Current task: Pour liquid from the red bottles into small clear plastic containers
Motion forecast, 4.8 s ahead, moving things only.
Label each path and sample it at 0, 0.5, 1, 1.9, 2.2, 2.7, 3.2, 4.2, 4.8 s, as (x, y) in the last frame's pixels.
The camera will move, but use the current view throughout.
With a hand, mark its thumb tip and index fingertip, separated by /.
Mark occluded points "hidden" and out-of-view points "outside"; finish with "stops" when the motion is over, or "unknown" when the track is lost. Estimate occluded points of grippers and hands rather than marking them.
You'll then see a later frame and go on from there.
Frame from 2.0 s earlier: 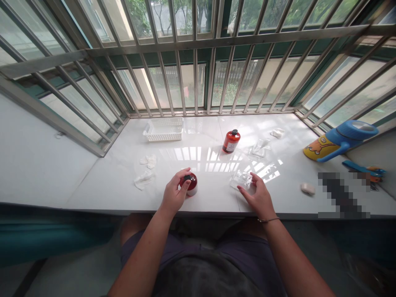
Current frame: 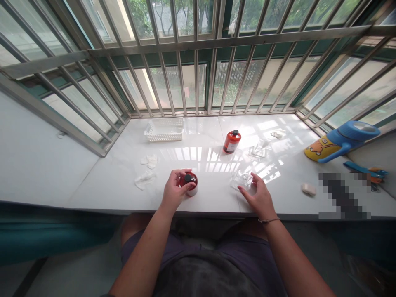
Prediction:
red bottle: (190, 185) (190, 185) (189, 185) (192, 185) (192, 185) (193, 184) (192, 184) (198, 157) (198, 157)
black bottle cap: (187, 177) (187, 177) (188, 177) (193, 178) (192, 178) (194, 179) (193, 178) (198, 148) (198, 148)
left hand: (194, 183)/(185, 176) (194, 182)/(185, 174) (195, 183)/(186, 170) (201, 188)/(194, 172) (201, 188)/(194, 172) (202, 189)/(194, 171) (201, 188)/(193, 171) (186, 160)/(185, 153) (147, 179)/(148, 174)
right hand: (239, 187)/(251, 173) (240, 187)/(251, 173) (239, 187)/(251, 173) (192, 181)/(190, 177) (193, 183)/(194, 180) (198, 185)/(205, 180) (195, 184)/(198, 179) (226, 215)/(230, 219) (240, 186)/(258, 173)

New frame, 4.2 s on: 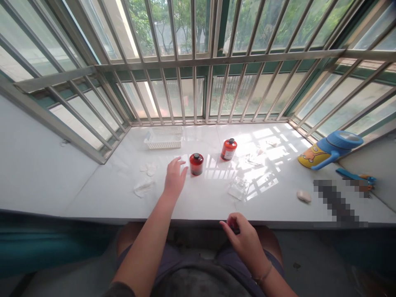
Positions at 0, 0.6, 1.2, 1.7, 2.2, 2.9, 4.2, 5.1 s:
small clear plastic bottle: (238, 190) (238, 190) (211, 202) (209, 204) (204, 204) stops
white pump top: (144, 186) (146, 182) (176, 180) (198, 194) (202, 200) stops
left hand: (185, 168)/(184, 161) (146, 186)/(147, 181) (177, 184)/(175, 174) (201, 198)/(201, 190) (207, 214)/(205, 192) (208, 213)/(204, 194) (204, 210)/(204, 194) (205, 211)/(205, 194)
right hand: (224, 222)/(228, 227) (237, 193)/(254, 180) (207, 209)/(213, 191) (203, 211)/(209, 191) (205, 213)/(205, 192) (214, 209)/(216, 192) (203, 204)/(211, 193) (205, 210)/(213, 193)

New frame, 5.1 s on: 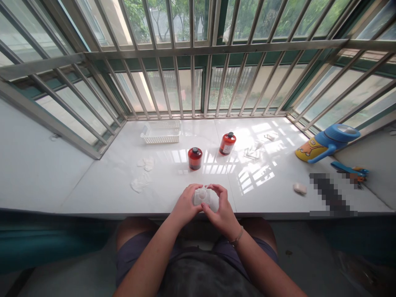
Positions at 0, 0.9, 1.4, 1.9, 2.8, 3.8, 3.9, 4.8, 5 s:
red bottle: (195, 159) (195, 159) (195, 159) (203, 157) (227, 149) stops
red bottle: (227, 144) (227, 144) (227, 144) (227, 144) (228, 142) (174, 171) stops
small clear plastic bottle: (202, 197) (203, 198) (225, 192) (268, 170) hidden (269, 169) stops
small clear plastic bottle: (252, 152) (252, 152) (252, 152) (252, 152) (254, 150) (213, 178) stops
white pump top: (204, 195) (208, 195) (229, 186) (275, 164) hidden (275, 164) stops
white pump top: (257, 146) (257, 146) (257, 146) (257, 146) (260, 144) (214, 171) (213, 172) stops
black bottle cap: (231, 134) (231, 134) (231, 134) (231, 134) (230, 134) (171, 165) stops
black bottle cap: (195, 150) (195, 150) (195, 150) (203, 150) (231, 141) stops
left hand: (204, 205)/(203, 188) (203, 203)/(203, 188) (205, 196)/(195, 174) (209, 164)/(201, 151) (241, 141)/(230, 127) (178, 173)/(177, 161) (179, 173)/(176, 158) (166, 182)/(174, 172) (167, 177)/(164, 167)
right hand: (204, 204)/(212, 187) (203, 196)/(209, 192) (227, 187)/(236, 188) (270, 165)/(279, 162) (259, 142)/(261, 138) (216, 171)/(209, 168) (215, 176)/(208, 171) (235, 166)/(235, 153) (257, 179)/(264, 167)

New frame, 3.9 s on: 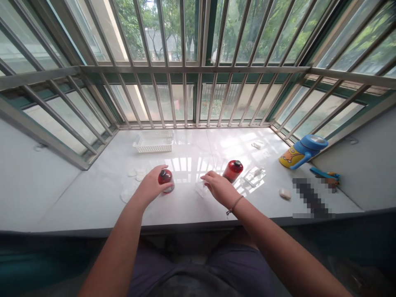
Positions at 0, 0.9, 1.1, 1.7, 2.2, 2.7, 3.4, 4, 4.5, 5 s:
small clear plastic bottle: (254, 177) (254, 177) (254, 177) (240, 164) stops
small clear plastic bottle: (204, 188) (203, 188) (203, 188) (203, 188) (199, 198) (195, 202) (197, 201) (195, 200) stops
white pump top: (260, 172) (260, 172) (260, 172) (246, 159) stops
white pump top: (204, 181) (205, 182) (205, 182) (205, 182) (202, 190) (197, 197) (198, 198) (196, 195) stops
left hand: (171, 183)/(168, 168) (158, 192)/(166, 182) (159, 187)/(156, 176) (170, 181)/(160, 169) (200, 206)/(194, 186) (199, 207)/(197, 194) (204, 210)/(196, 193) (201, 210)/(192, 189) (203, 210)/(193, 189) (200, 205)/(195, 189)
right hand: (206, 184)/(200, 180) (225, 174)/(225, 162) (246, 186)/(252, 175) (239, 172)/(241, 164) (196, 189)/(201, 187) (193, 198)/(199, 197) (211, 203)/(206, 192) (195, 199)/(197, 188) (199, 198)/(204, 183) (201, 201)/(208, 186)

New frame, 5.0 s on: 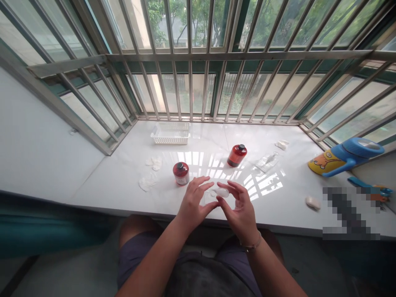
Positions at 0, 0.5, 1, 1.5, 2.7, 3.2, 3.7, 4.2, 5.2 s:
white pump top: (219, 192) (203, 195) (150, 176) hidden (150, 181) stops
black bottle cap: (180, 166) (180, 166) (180, 166) (180, 166) (185, 167) (185, 166) (186, 167) (175, 164) (169, 187)
left hand: (218, 202)/(214, 185) (195, 196)/(200, 192) (151, 179)/(152, 179) (177, 174)/(173, 163) (191, 172)/(185, 165) (188, 170)/(187, 164) (189, 172)/(185, 168) (176, 169)/(173, 164) (169, 191)/(171, 188)
right hand: (220, 198)/(228, 184) (206, 207)/(216, 187) (216, 201)/(219, 188) (214, 200)/(213, 192) (207, 201)/(210, 189) stops

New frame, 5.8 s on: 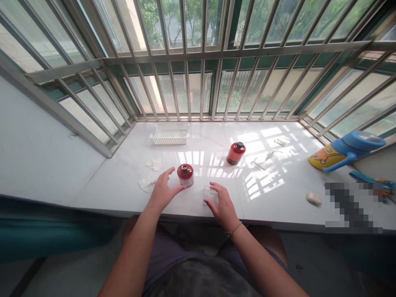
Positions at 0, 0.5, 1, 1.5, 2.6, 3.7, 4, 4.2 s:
red bottle: (186, 175) (184, 174) (198, 230) (221, 216) (231, 200) stops
small clear plastic bottle: (210, 196) (210, 196) (210, 196) (210, 196) (204, 204) (204, 207) (204, 208) (205, 211)
left hand: (184, 186)/(174, 169) (191, 180)/(182, 167) (188, 260)/(210, 210) (203, 198)/(200, 180) (209, 216)/(200, 193) (210, 221)/(201, 195) (211, 223)/(203, 196) (211, 226)/(204, 198)
right hand: (207, 199)/(210, 188) (213, 197)/(216, 183) (217, 250)/(193, 210) (215, 231)/(216, 199) (224, 207)/(231, 188) (233, 198)/(228, 187) (235, 198)/(227, 187) (236, 200)/(227, 189)

